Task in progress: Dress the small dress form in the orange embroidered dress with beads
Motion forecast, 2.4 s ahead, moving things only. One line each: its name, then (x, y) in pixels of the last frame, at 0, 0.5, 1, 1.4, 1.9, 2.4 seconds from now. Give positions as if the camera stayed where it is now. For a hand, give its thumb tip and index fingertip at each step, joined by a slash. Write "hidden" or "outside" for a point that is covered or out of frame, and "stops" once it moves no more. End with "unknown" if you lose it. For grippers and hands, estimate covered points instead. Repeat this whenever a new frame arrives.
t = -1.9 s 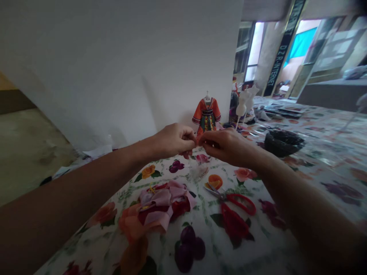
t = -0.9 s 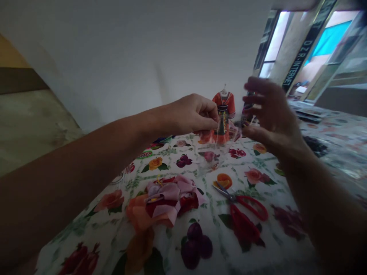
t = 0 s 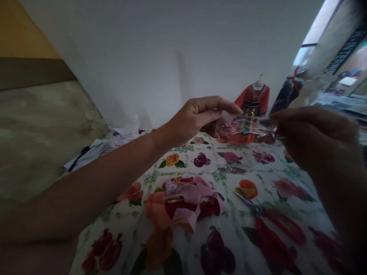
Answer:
small clear plastic bag of beads: (244, 141) (212, 157) (149, 116) (145, 114) (146, 116) (147, 118)
left hand: (222, 112)/(234, 113) (211, 136)/(213, 137) (140, 94)/(143, 93) (140, 99)/(138, 100) (141, 108)/(135, 94) (148, 119)/(143, 113)

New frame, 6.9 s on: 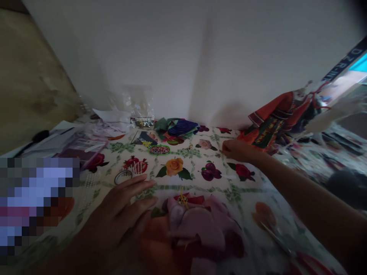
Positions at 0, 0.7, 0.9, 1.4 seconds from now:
left hand: (144, 211)/(157, 200) (143, 214)/(158, 207) stops
right hand: (224, 151)/(227, 153) (191, 158)/(191, 160) (188, 158)/(188, 159) (170, 156)/(170, 157)

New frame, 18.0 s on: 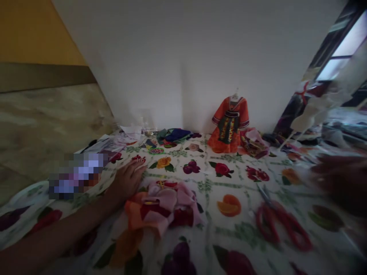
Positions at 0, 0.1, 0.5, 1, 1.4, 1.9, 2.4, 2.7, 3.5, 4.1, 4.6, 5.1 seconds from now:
small white dress form: hidden hidden (185, 105) (182, 118) (180, 125) (184, 125) (181, 125) stops
pink, red and orange doll dress: (165, 206) (165, 206) (165, 206) (165, 206) (165, 206) (165, 206) (165, 206) (163, 206) (172, 207) (181, 206) (172, 206) (179, 207)
left hand: (139, 176)/(146, 168) (140, 178)/(147, 170) (137, 177)/(143, 166) (136, 176)/(142, 169) (136, 176)/(142, 170) (138, 176)/(143, 170) (137, 175)/(142, 168) (134, 176)/(141, 168) (147, 203)/(155, 187) (169, 189)/(170, 193) (161, 168)/(160, 170) (191, 200)/(190, 183)

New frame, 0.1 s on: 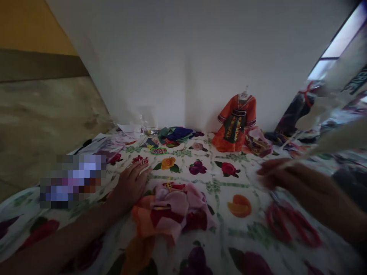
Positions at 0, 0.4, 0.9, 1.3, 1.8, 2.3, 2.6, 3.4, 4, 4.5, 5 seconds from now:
small white dress form: hidden (200, 102) (194, 115) (190, 123) stops
pink, red and orange doll dress: (172, 209) (172, 209) (172, 209) (172, 209) (172, 209) (172, 209) (173, 207) (183, 208) (191, 206) (183, 207) (191, 208)
left hand: (145, 179)/(153, 169) (144, 177)/(149, 166) (142, 176)/(147, 168) (142, 176)/(147, 170) (144, 176)/(148, 170) (143, 176)/(148, 168) (142, 177)/(147, 168) (162, 205)/(167, 188) (179, 190)/(180, 194) (173, 168)/(172, 171) (209, 202)/(205, 184)

